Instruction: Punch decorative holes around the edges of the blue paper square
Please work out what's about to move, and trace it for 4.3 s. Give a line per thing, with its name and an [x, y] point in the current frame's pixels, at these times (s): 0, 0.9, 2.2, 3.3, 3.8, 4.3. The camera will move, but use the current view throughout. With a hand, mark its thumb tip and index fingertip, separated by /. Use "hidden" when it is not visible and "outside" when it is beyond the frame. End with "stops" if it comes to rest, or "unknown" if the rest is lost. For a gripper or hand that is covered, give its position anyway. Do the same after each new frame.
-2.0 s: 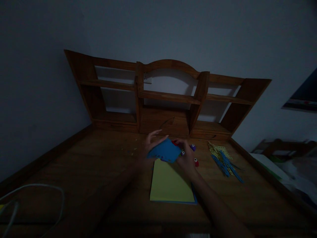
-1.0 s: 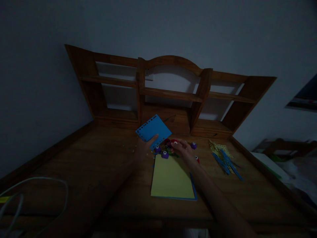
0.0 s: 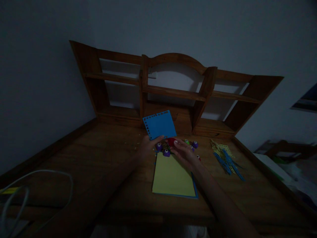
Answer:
blue paper square: [160, 126] [164, 129] [165, 131] [168, 132] [167, 132] [165, 132]
left hand: [162, 137]/[162, 135] [165, 140]/[163, 139] [167, 142]/[164, 144] [167, 142]/[166, 145] [167, 142]/[165, 147] [165, 141]/[164, 144]
right hand: [175, 144]/[173, 140] [171, 146]/[171, 142] [172, 146]/[170, 143] [174, 144]/[176, 148] [174, 143]/[174, 147] [170, 147]/[169, 144]

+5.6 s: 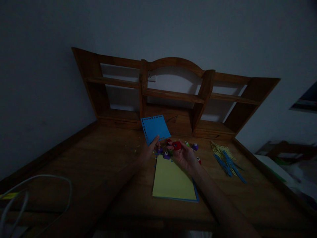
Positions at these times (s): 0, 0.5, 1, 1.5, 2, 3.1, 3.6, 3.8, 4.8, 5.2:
blue paper square: [156, 129] [159, 131] [156, 140] stops
left hand: [158, 137]/[158, 143] [160, 137]/[164, 148] [170, 147]/[171, 146] [168, 146]/[169, 144] [167, 146]/[168, 145] [166, 145]/[168, 146] [170, 150]/[172, 150] [170, 150]/[172, 150] [166, 148]/[170, 150] [170, 150]/[172, 147]

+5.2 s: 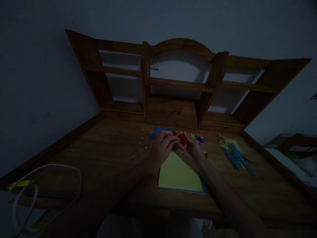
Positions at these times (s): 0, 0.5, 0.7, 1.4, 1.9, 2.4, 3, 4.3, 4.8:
red craft punch: [182, 139] [181, 139] [180, 140] [179, 140] [187, 140] [182, 145] [185, 144] [193, 151] [194, 151]
left hand: [176, 142]/[178, 139] [176, 142]/[178, 141] [176, 143]/[177, 141] [173, 139]/[173, 137] [179, 146]/[178, 137] [184, 153]/[187, 140] [180, 143]/[183, 142] [181, 151]/[181, 149] [165, 148]/[161, 146]
right hand: [185, 133]/[179, 136] [185, 134]/[178, 138] [185, 134]/[177, 137] [183, 135]/[177, 137] [187, 135]/[182, 135] [181, 138]/[179, 140] [184, 148]/[184, 142] [192, 158]/[196, 146] [195, 160]/[194, 146]

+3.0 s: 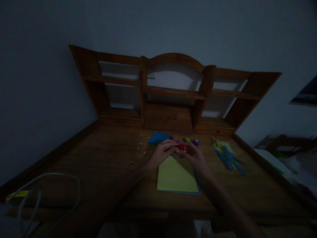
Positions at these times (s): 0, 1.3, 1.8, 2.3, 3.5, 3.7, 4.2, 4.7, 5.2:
red craft punch: [181, 148] [188, 154] [189, 154] [185, 163] [195, 160] [193, 160] [192, 160] [191, 162] [190, 164]
left hand: [177, 147]/[180, 146] [177, 154]/[177, 152] [163, 152]/[159, 150] [160, 164]/[158, 165] [182, 161]/[188, 162] [182, 160]/[187, 160] [181, 160]/[186, 164] [177, 164]/[184, 169] [176, 163]/[186, 168]
right hand: [180, 152]/[180, 146] [188, 160]/[190, 150] [190, 162]/[189, 150] [189, 171]/[183, 163] [196, 169]/[198, 153] [195, 170]/[196, 154] [194, 171]/[195, 154] [195, 176]/[193, 158] [194, 175]/[194, 158]

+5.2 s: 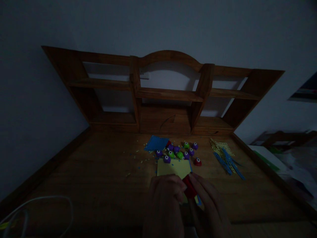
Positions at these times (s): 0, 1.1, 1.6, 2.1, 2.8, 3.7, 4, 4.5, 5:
blue paper square: [157, 143] [157, 143] [157, 143] [159, 144] [157, 135] [164, 127] [172, 133] [177, 142] [173, 148]
red craft punch: [189, 187] [185, 173] [183, 173] [189, 157] [184, 145] hidden hidden hidden hidden
left hand: [173, 189]/[185, 195] [159, 161]/[157, 159] [147, 161]/[151, 156] [153, 153]/[153, 145] [148, 148]/[158, 141] [162, 149]/[161, 134] [169, 159]/[171, 143] [166, 153]/[163, 135] [161, 147]/[161, 150]
right hand: [194, 195]/[193, 181] [188, 179]/[187, 169] [185, 180]/[184, 171] [187, 161]/[190, 152] [185, 148]/[184, 144] [184, 147]/[183, 145] [185, 143]/[184, 137] [184, 146]/[184, 150] [181, 148]/[182, 150]

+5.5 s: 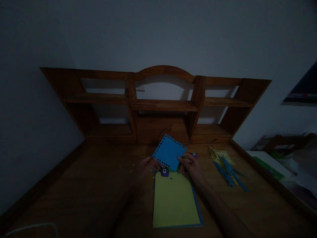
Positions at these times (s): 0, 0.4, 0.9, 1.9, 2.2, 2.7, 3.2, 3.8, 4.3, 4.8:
blue paper square: [169, 153] [159, 149] [147, 142] [135, 138] [139, 142] [142, 140] [139, 139] [142, 141] [138, 145] [150, 149]
purple craft punch: [157, 165] [157, 165] [157, 165] [157, 165] [157, 165] [157, 165] [157, 165] [157, 165] [167, 158] [170, 160]
left hand: [157, 158]/[160, 165] [155, 157]/[155, 164] [150, 154]/[151, 153] [140, 151]/[140, 152] [141, 151]/[140, 153] [143, 151]/[143, 156] [141, 148]/[142, 152] [143, 149]/[141, 150] [142, 150]/[143, 151] [153, 156]/[154, 161]
right hand: [180, 158]/[181, 159] [181, 157]/[180, 157] [182, 158]/[180, 160] [179, 161]/[177, 163] [179, 161]/[177, 163] [179, 161]/[177, 164] [179, 161]/[177, 163] [159, 168]/[154, 165] [167, 158]/[164, 157] [169, 165]/[167, 160]

